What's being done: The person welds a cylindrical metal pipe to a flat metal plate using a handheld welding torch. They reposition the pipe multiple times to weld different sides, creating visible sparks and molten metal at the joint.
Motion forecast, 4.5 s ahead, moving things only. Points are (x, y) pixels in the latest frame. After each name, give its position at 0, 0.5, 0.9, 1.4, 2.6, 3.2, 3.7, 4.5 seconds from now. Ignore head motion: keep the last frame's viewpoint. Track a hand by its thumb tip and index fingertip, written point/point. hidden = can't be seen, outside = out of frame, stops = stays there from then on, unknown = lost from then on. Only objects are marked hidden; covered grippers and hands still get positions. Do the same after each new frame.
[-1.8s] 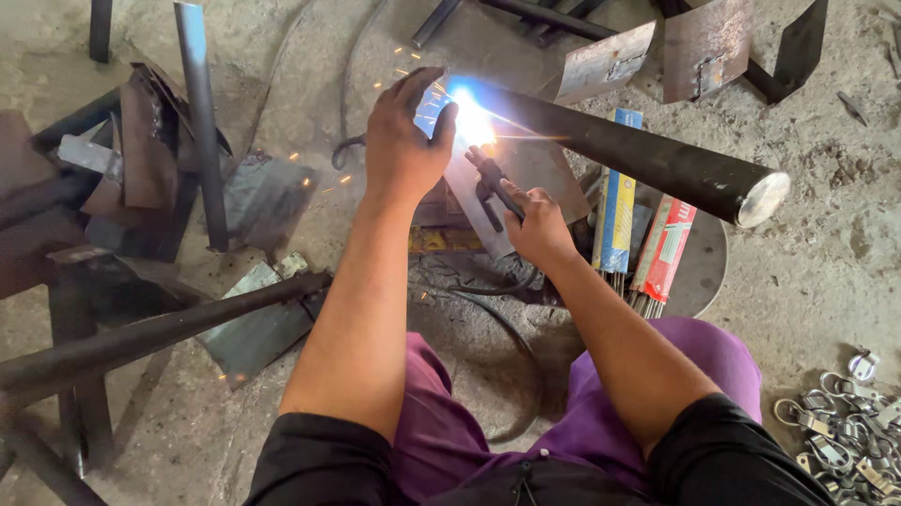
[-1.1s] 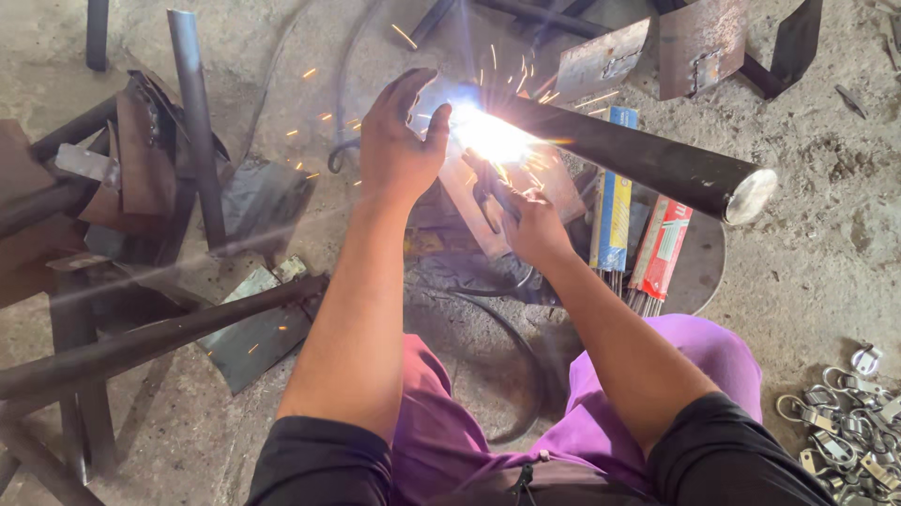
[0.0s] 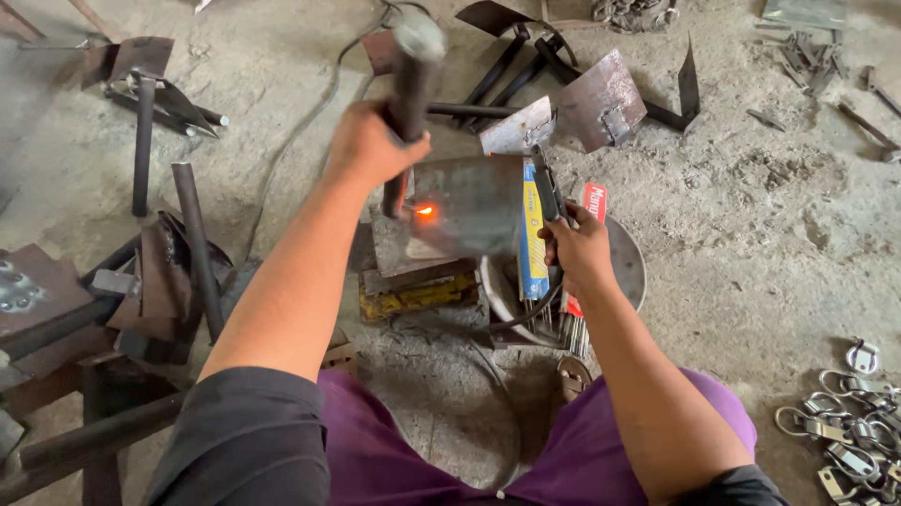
metal pipe with welded plate: (408, 126) (320, 238) (314, 232) stops
black handheld welding torch: (549, 201) (487, 227) (456, 228) stops
left hand: (422, 141)/(400, 130) (282, 214)/(267, 223) (275, 208)/(264, 213) (276, 204)/(263, 209) (276, 203)/(263, 209) (277, 203)/(266, 207) (276, 203)/(269, 208) (277, 203)/(261, 210)
right hand: (552, 219)/(556, 204) (495, 247)/(502, 218) (462, 245)/(468, 221) (459, 244)/(464, 221) (463, 241)/(470, 221) (467, 248)/(473, 227) (467, 248)/(471, 225) (464, 247)/(467, 223)

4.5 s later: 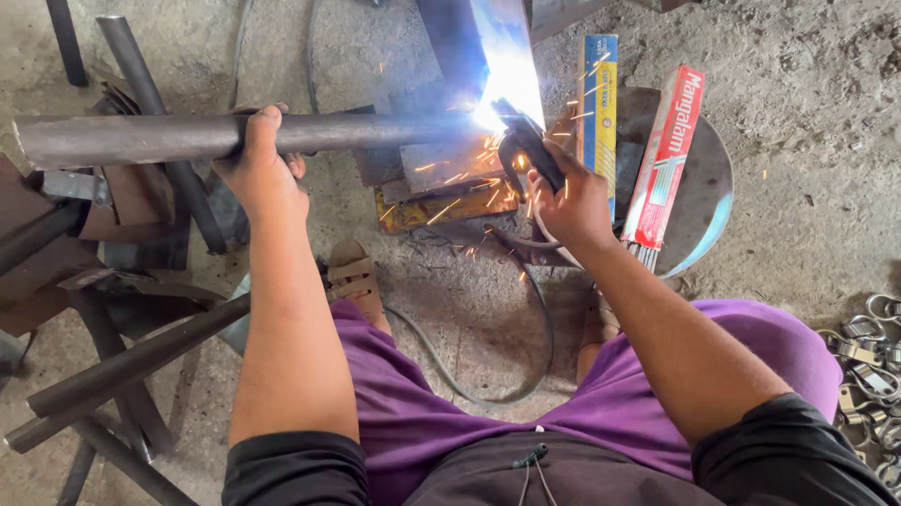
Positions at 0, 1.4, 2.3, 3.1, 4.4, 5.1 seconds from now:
metal pipe with welded plate: (318, 132) (315, 132) (315, 132) (315, 133) (316, 140) (320, 156)
left hand: (268, 110)/(243, 116) (266, 111)/(249, 115) (269, 111)/(255, 115) (268, 111)/(256, 118) (346, 132)/(318, 120) (381, 149)/(354, 133)
right hand: (537, 175)/(545, 141) (533, 175)/(546, 141) (536, 174)/(544, 142) (538, 168)/(547, 136) (554, 166)/(569, 141) (548, 160)/(558, 134)

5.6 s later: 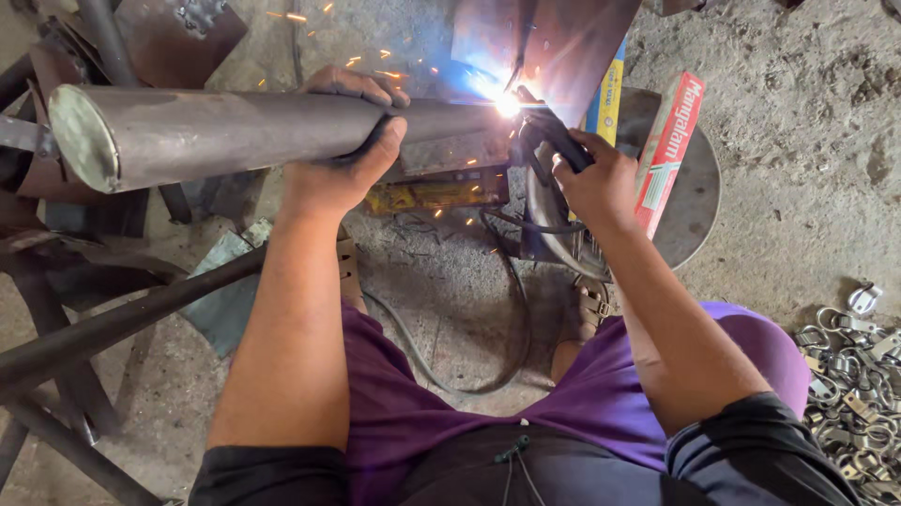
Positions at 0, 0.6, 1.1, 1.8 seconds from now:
metal pipe with welded plate: (331, 126) (323, 119) (324, 113) (326, 101)
left hand: (401, 123)/(373, 104) (398, 116)/(373, 96) (396, 112)/(375, 91) (410, 94)/(384, 78)

